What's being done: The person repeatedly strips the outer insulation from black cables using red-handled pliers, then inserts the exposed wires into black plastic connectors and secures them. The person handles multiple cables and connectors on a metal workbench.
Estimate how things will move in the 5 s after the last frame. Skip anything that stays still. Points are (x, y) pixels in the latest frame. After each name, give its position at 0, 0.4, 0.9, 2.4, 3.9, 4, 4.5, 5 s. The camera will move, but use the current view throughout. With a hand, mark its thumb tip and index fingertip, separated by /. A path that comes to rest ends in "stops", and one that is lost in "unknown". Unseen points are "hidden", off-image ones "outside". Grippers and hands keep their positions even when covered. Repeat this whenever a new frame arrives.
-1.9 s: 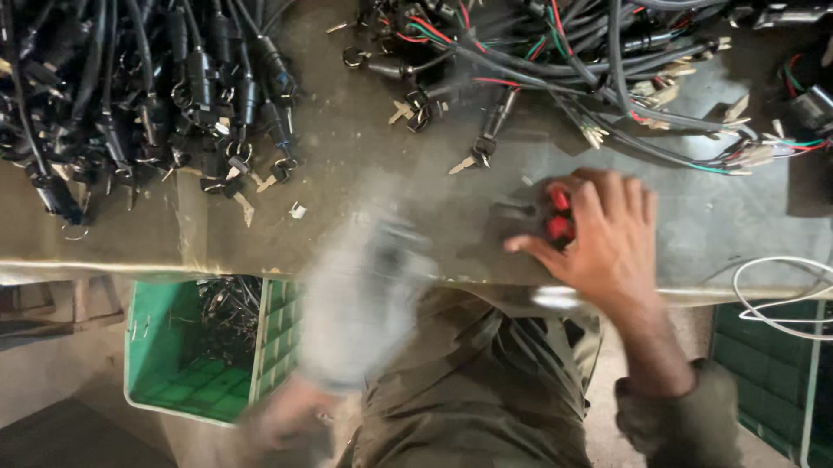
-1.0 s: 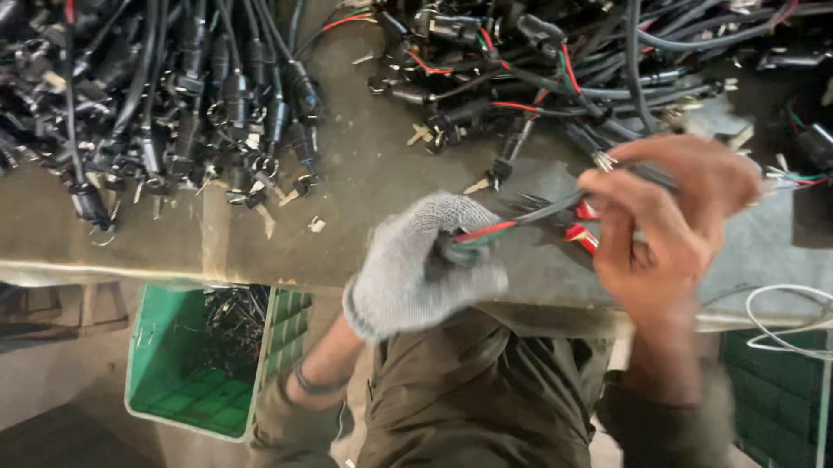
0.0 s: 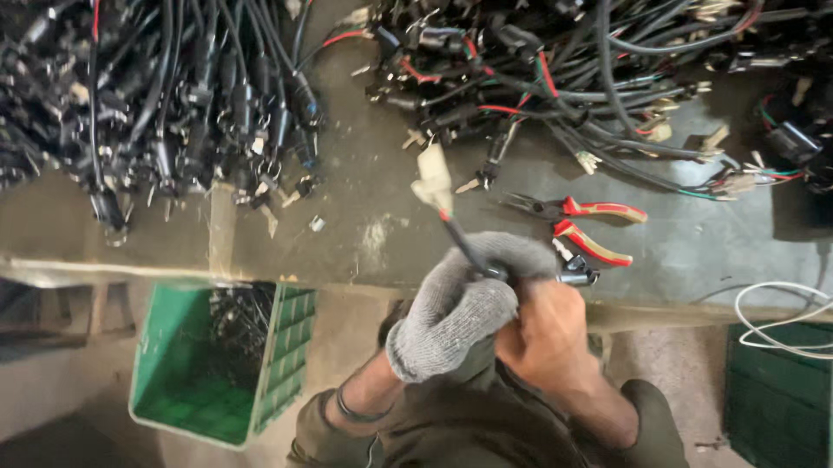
red-handled pliers: (569, 218) (569, 218) (569, 218) (569, 218) (568, 216) (563, 222) (539, 261) (545, 263)
black key switch with cable: (471, 254) (614, 336) (493, 232) (430, 244) (474, 167) (518, 175) (589, 214) (559, 184)
left hand: (478, 282)/(499, 252) (582, 362)/(589, 359) (470, 280)/(496, 267) (511, 290)/(508, 246) (465, 258)/(472, 239) (480, 261)/(486, 247) (488, 283)/(498, 253) (516, 313)/(495, 232)
right hand: (501, 310)/(504, 285) (698, 348)/(683, 326) (555, 232)/(532, 206) (527, 295)/(520, 268) (551, 246)/(591, 207) (562, 248)/(590, 219) (520, 272)/(533, 255) (529, 285)/(532, 250)

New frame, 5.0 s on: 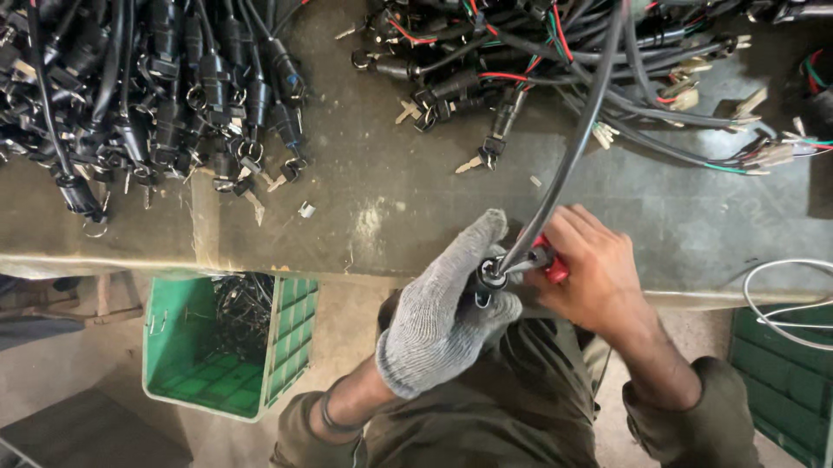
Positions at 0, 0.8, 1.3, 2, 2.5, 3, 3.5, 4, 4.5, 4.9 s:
red-handled pliers: (549, 261) (549, 280) (556, 255) (574, 197) stops
black key switch with cable: (566, 169) (593, 173) (615, 252) (185, 74) hidden hidden hidden hidden hidden hidden
black key switch with cable: hidden hidden hidden hidden (570, 209) (552, 220) (420, 240) (627, 282) (485, 176) (396, 274)
left hand: (516, 310)/(494, 223) (499, 288)/(503, 227) (522, 358)/(528, 262) (246, 133)/(145, 61) (493, 243)/(494, 194) (498, 310)/(499, 269) (356, 216)/(403, 210) (581, 313)/(586, 292) (472, 273)/(497, 250) (498, 277)/(484, 236)
right hand: (531, 273)/(535, 237) (528, 280)/(548, 260) (503, 279)/(524, 257) (553, 149)/(594, 98) (552, 201)/(542, 193) (543, 244)/(504, 253) (470, 278)/(479, 255) (831, 231)/(737, 224) (519, 236)/(492, 203) (527, 260)/(522, 224)

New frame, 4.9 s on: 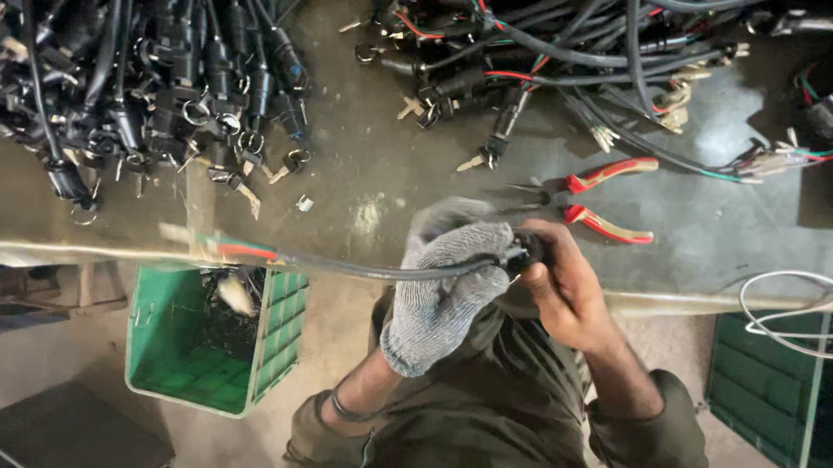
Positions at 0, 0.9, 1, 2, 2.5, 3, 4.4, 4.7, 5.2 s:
red-handled pliers: (573, 199) (573, 199) (573, 199) (573, 199) (610, 230) (552, 260) (545, 280) (552, 289) (543, 203)
black key switch with cable: (397, 273) (448, 177) (452, 159) (491, 138) (621, 184) (616, 208) (609, 213) (620, 238) (267, 143)
left hand: (501, 279)/(488, 238) (517, 266)/(495, 200) (515, 270)/(504, 214) (502, 259)/(519, 214) (498, 267)/(516, 246) (498, 293)/(507, 245) (516, 334)/(514, 254) (512, 335)/(529, 261) (302, 156)/(266, 99)
right hand: (527, 263)/(524, 227) (516, 265)/(502, 250) (518, 263)/(507, 261) (522, 257)/(537, 218) (556, 249)/(580, 212) (508, 251)/(544, 245) (503, 270)/(526, 256) (508, 281)/(525, 259) (533, 192)/(571, 130)

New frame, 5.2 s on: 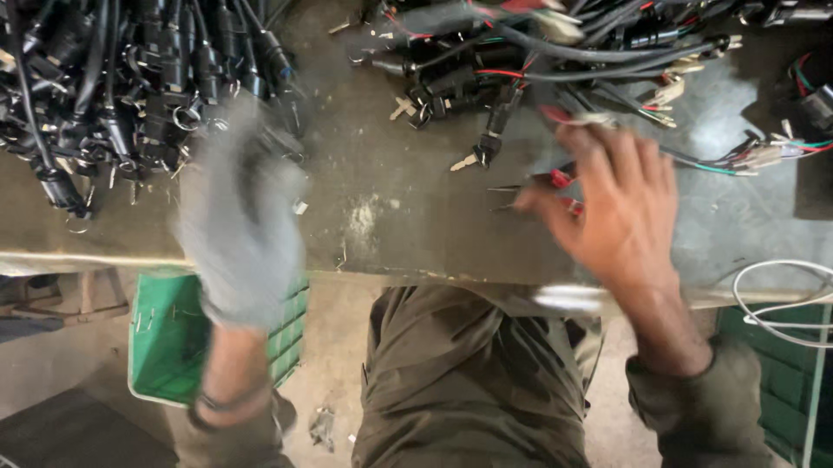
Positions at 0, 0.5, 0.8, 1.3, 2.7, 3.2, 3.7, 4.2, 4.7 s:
black key switch with cable: hidden (540, 51) (502, 165) (520, 225) (474, 257) (476, 256) (487, 262) (497, 263) (502, 259)
left hand: (289, 161)/(251, 104) (196, 93)/(34, 48) (445, 218)/(414, 148) (479, 258)/(476, 186) (464, 292)/(455, 234) (462, 295)/(452, 232) (460, 291)/(455, 235) (459, 296)/(457, 240) (446, 291)/(465, 249)
right hand: (528, 191)/(563, 127) (540, 84)/(547, 69) (539, 168)/(529, 150) (521, 242)/(513, 219) (476, 273)/(473, 249) (485, 271)/(481, 254) (503, 278)/(468, 267) (478, 272)/(483, 253) (483, 277)/(491, 256)

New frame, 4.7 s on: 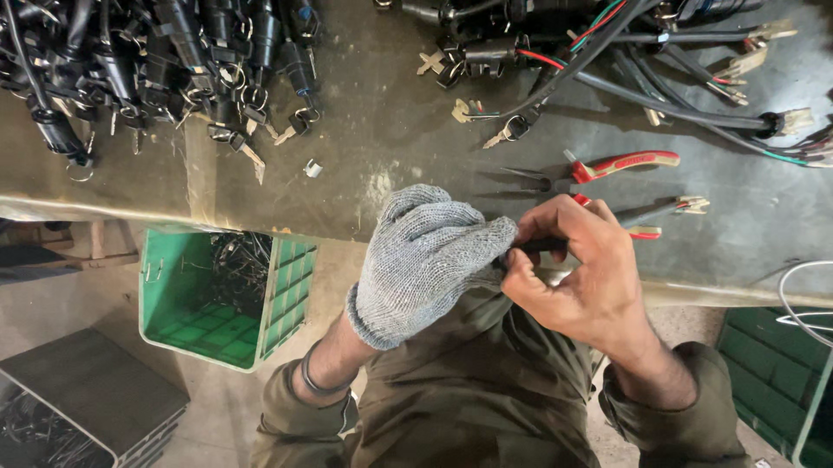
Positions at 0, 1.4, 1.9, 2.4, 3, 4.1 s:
black key switch with cable: (544, 243) (518, 285) (453, 244) (391, 279) (414, 233) (408, 233)
left hand: (476, 273)/(507, 230) (446, 307)/(453, 285) (487, 260)/(477, 234) (517, 286)/(502, 259) (528, 263)/(517, 238) (530, 277)/(533, 232)
right hand: (518, 260)/(530, 238) (683, 241)/(695, 197) (523, 256)/(517, 215) (535, 269)/(535, 228) (528, 258)/(540, 224) (534, 265)/(522, 248)

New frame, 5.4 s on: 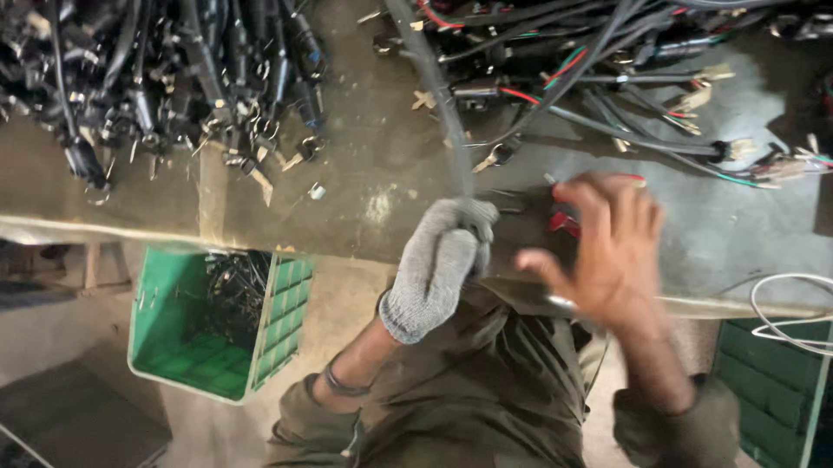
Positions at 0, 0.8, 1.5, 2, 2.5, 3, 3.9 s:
red-handled pliers: (561, 211) (553, 261) (550, 274) (554, 282) (554, 291) (540, 274) (599, 194)
black key switch with cable: (456, 143) (614, 196) (586, 178) (616, 183) (618, 239) (617, 172) hidden
left hand: (471, 242)/(487, 220) (493, 284)/(501, 242) (524, 298)/(506, 223) (501, 294)/(518, 246) (520, 325)/(535, 243) (508, 289)/(504, 210) (444, 212)/(405, 165)
right hand: (514, 265)/(555, 200) (528, 254)/(549, 238) (535, 277)/(540, 244) (544, 283)/(559, 269) (514, 275)/(533, 254) (520, 265)/(539, 248) (567, 251)/(547, 213)

